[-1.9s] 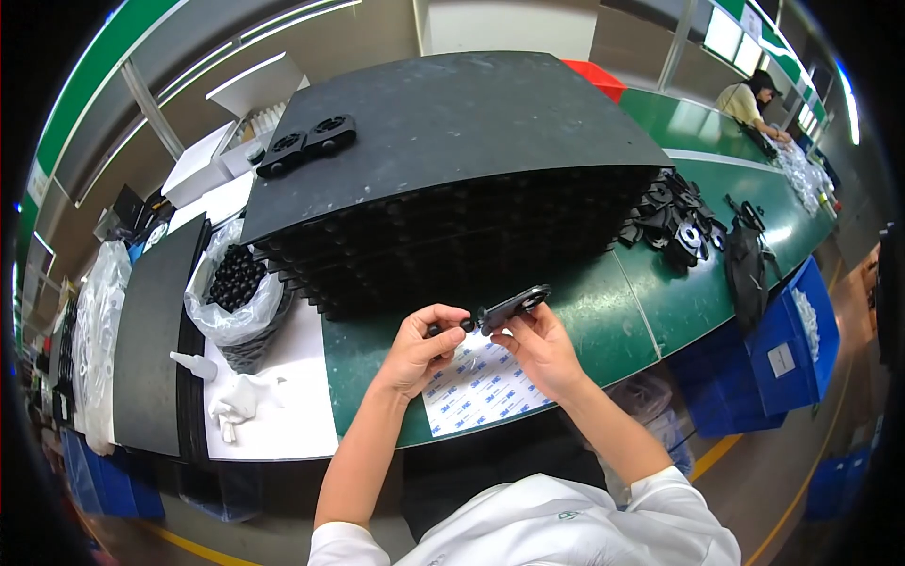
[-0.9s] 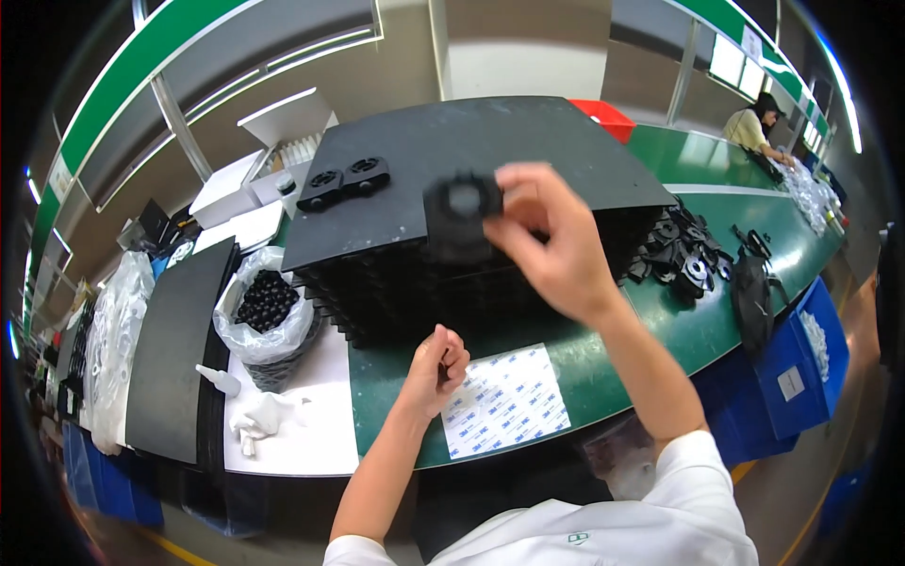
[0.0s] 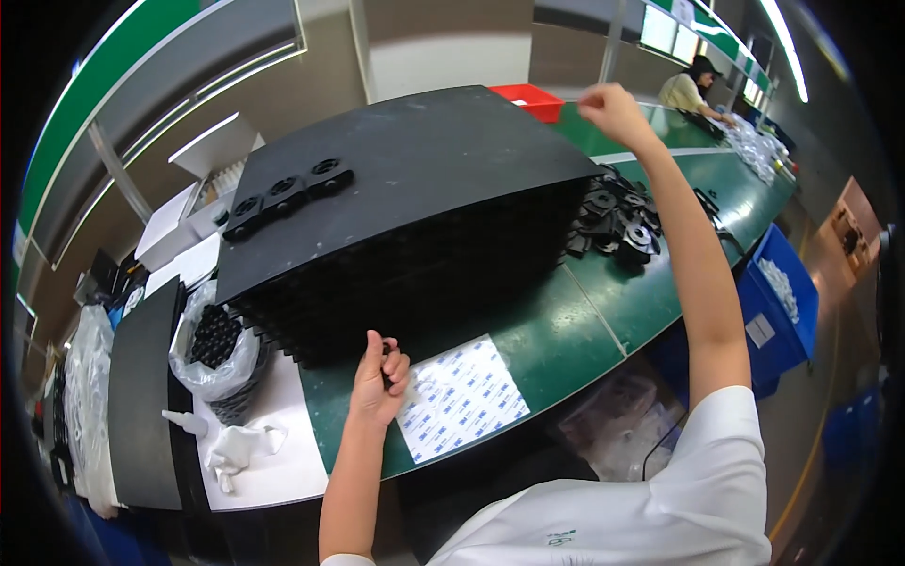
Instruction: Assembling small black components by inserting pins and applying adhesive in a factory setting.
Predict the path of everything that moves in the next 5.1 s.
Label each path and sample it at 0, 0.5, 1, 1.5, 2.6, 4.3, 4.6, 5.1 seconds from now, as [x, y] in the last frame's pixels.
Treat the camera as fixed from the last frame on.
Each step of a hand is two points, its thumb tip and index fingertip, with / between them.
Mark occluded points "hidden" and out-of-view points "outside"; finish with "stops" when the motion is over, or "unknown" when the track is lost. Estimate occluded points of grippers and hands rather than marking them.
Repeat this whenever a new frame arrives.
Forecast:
black plastic housing: hidden [639, 256] [558, 321] [505, 348] [442, 399] [477, 335] [475, 336] [468, 335]
small black pin: hidden [398, 336] [402, 337] [401, 338] [406, 336] [429, 356] stops
left hand: [370, 333]/[393, 343] [387, 341]/[394, 328] [393, 342]/[401, 333] [393, 343]/[402, 333] [399, 342]/[404, 329] [428, 364]/[428, 354] [429, 356]/[431, 349] [434, 363]/[431, 350]
right hand: [578, 109]/[582, 103] [629, 250]/[653, 229] [575, 332]/[575, 314] [527, 348]/[524, 338] [462, 392]/[454, 383] [482, 350]/[478, 334] [478, 348]/[471, 337] [474, 346]/[467, 335]

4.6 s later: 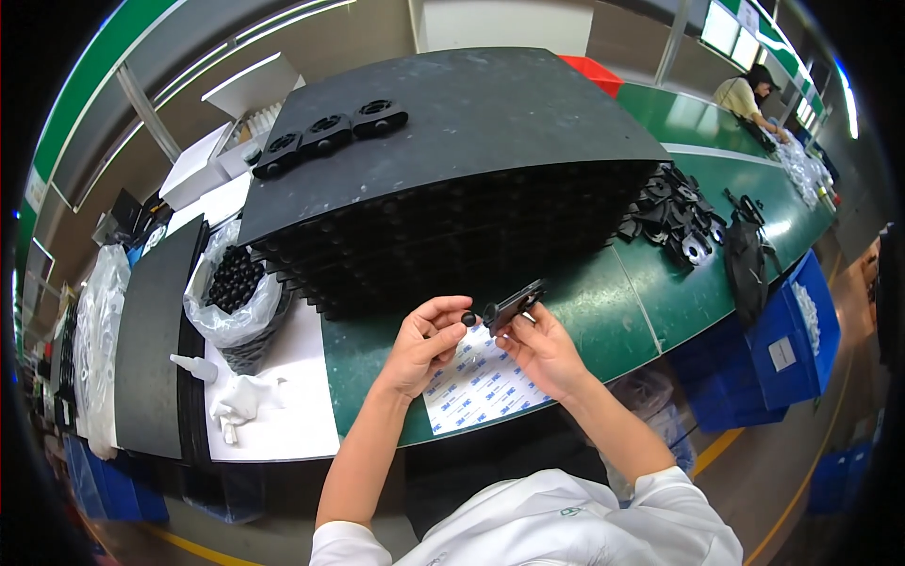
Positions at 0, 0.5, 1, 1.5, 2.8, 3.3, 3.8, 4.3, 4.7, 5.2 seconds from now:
black plastic housing: [515, 306] [508, 304] [507, 301] [507, 301] [366, 327] [349, 352] [338, 367] [364, 336] [423, 168] [427, 105]
white wiping cloth: [246, 396] [246, 396] [246, 396] [246, 396] [235, 399] [309, 385] [331, 410] [264, 404] [258, 410] [262, 402]
left hand: [464, 321]/[467, 313] [467, 329]/[466, 315] [474, 338]/[467, 324] [476, 340]/[469, 325] [292, 376]/[281, 371] [312, 371]/[309, 368] [338, 404]/[330, 401] [256, 400]/[251, 398] [258, 391]/[260, 393] [447, 329]/[460, 308]
right hand: [516, 319]/[510, 306] [512, 317]/[506, 304] [513, 315]/[505, 300] [513, 316]/[504, 302] [381, 320]/[381, 303] [349, 341]/[357, 329] [347, 363]/[339, 335] [380, 321]/[370, 309] [466, 166]/[459, 126] [450, 85]/[451, 92]

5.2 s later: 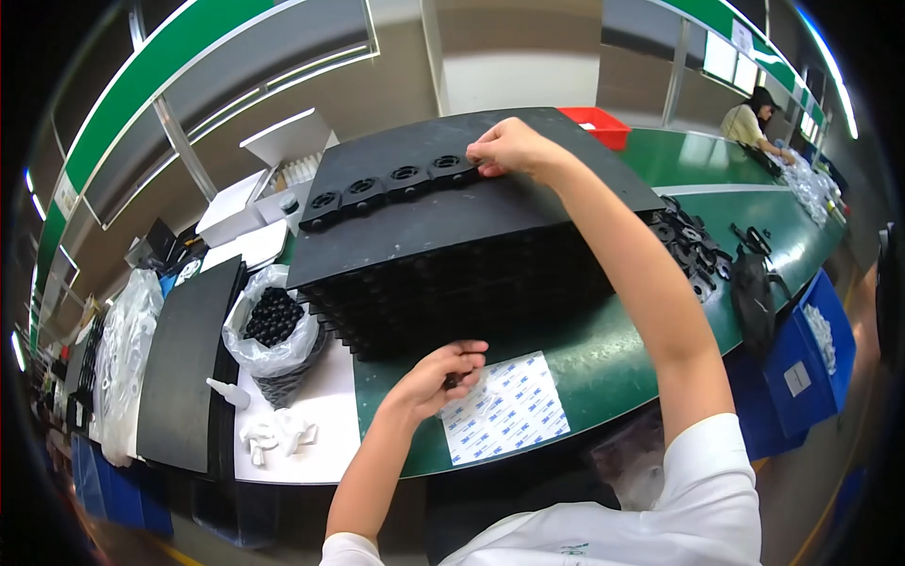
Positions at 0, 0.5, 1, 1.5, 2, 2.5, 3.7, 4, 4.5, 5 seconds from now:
black plastic housing: hidden hidden [697, 296] [537, 368] [486, 406] [498, 393] [543, 372] [531, 380] [542, 339] [529, 341]
small black pin: hidden hidden [477, 331] [477, 324] [480, 326] [481, 327] [495, 343] [499, 347] [503, 351] [506, 362]
left hand: [470, 369]/[482, 350] [459, 320]/[472, 333] [471, 332]/[476, 322] [464, 324]/[475, 327] [474, 331]/[477, 324] [475, 332]/[478, 325] [490, 351]/[494, 335] [495, 354]/[502, 335] [504, 363]/[500, 346] [513, 375]/[504, 361]
right hand: [472, 151]/[472, 156] [694, 253]/[694, 243] [705, 300]/[698, 275] [558, 374]/[551, 361] [505, 405]/[503, 393] [516, 394]/[513, 383] [552, 374]/[557, 368] [556, 386]/[549, 388] [546, 349]/[541, 338] [538, 353]/[533, 341]

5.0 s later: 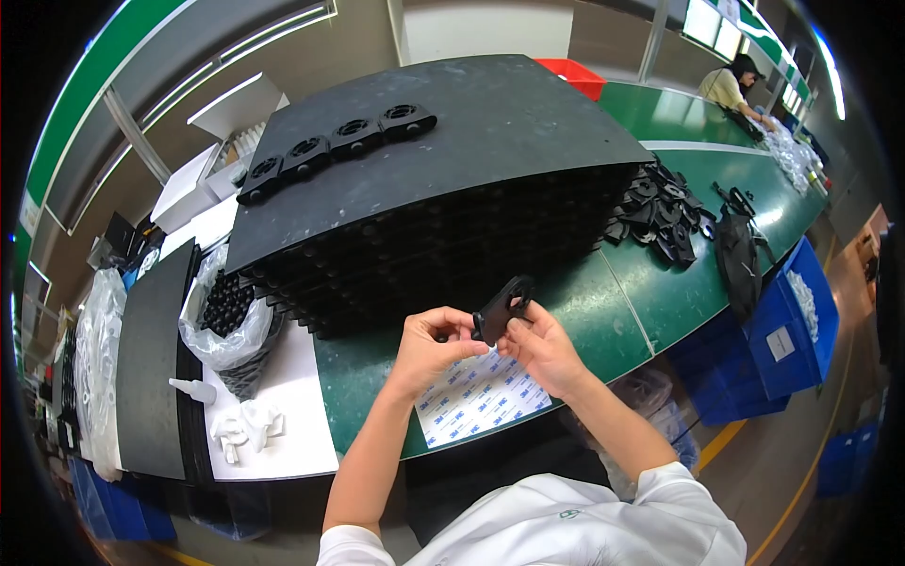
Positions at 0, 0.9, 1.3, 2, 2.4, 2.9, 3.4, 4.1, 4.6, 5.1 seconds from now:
black plastic housing: [501, 310] [460, 103] [455, 109] [455, 109] [462, 101] [369, 351] [363, 414] [365, 398] [399, 359] [493, 76]
white wiping cloth: [262, 420] [262, 420] [262, 420] [262, 420] [262, 420] [260, 421] [354, 399] [328, 413] [261, 405] [253, 411]
left hand: [485, 349]/[474, 334] [437, 315]/[437, 288] [420, 289]/[439, 294] [416, 299]/[426, 313] [421, 398]/[424, 400] [261, 435]/[255, 437] [337, 418]/[335, 413] [295, 433]/[293, 428] [247, 412]/[239, 405] [291, 395]/[287, 365]
right hand: [512, 323]/[505, 309] [471, 85]/[473, 88] [627, 99]/[622, 99] [655, 151]/[653, 140] [499, 109]/[486, 99] [424, 335]/[400, 330] [380, 410]/[373, 404] [393, 390]/[381, 391] [420, 347]/[417, 342] [522, 84]/[513, 76]

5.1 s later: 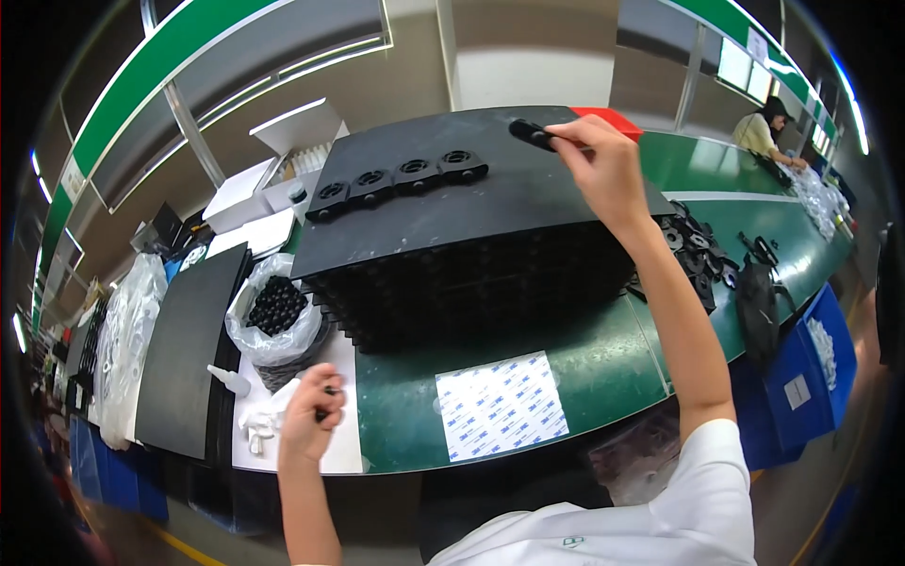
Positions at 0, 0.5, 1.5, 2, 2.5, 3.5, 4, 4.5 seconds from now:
black plastic housing: [534, 136] [504, 158] stops
black plastic housing: hidden hidden [653, 353] [500, 391] [486, 402] [524, 372] [530, 384] [538, 369]
small black pin: hidden [466, 325] [476, 331] [470, 325] [471, 326] [480, 337] [490, 352] [493, 354]
left hand: [328, 397]/[329, 370] [456, 312]/[472, 328] [471, 335]/[479, 324] [461, 328]/[469, 325] [464, 333]/[468, 324] [473, 340]/[478, 334] [485, 360]/[489, 344] [486, 362]/[490, 348]
right hand: [559, 144]/[552, 136] [567, 162]/[550, 143] [662, 360]/[664, 338] [517, 396]/[513, 386] [504, 402]/[503, 393] [526, 380]/[514, 369] [551, 385]/[547, 383] [546, 372]/[546, 361]

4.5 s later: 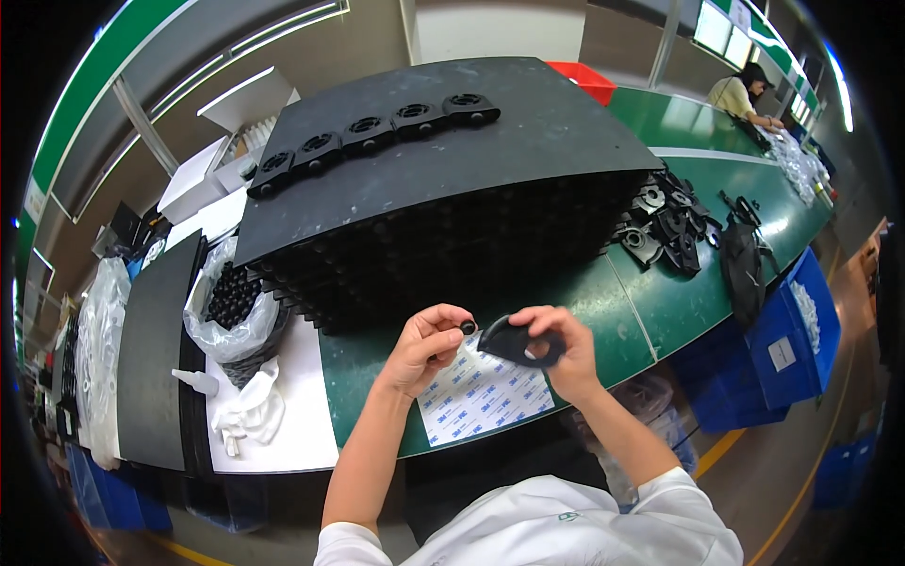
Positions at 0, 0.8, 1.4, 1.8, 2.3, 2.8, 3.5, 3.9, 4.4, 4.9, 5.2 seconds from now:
black plastic housing: [519, 341] [508, 320] [523, 285] [555, 92] [529, 123] [435, 277] [356, 357] [356, 350] [424, 254] [514, 108] [510, 107]
small white cloth: [228, 433] [228, 433] [228, 433] [228, 433] [228, 433] [228, 433] [234, 414] [331, 397] [241, 403] [283, 428] [283, 428]
left hand: [461, 337]/[464, 320] [476, 345]/[467, 340] [421, 294]/[438, 312] [429, 313]/[436, 298] [427, 310]/[428, 318] [220, 418]/[207, 410] [248, 414]/[239, 413] [362, 393]/[350, 383] [284, 419]/[274, 413] [261, 379]/[239, 370] [384, 369]/[384, 344]
right hand: [528, 344]/[527, 333] [513, 324]/[513, 316] [538, 297]/[531, 298] [578, 101]/[582, 85] [551, 106]/[545, 108] [456, 266]/[428, 211] [352, 347]/[347, 328] [353, 352]/[349, 326] [461, 235]/[440, 181] [536, 88]/[533, 93] [660, 121]/[655, 115]

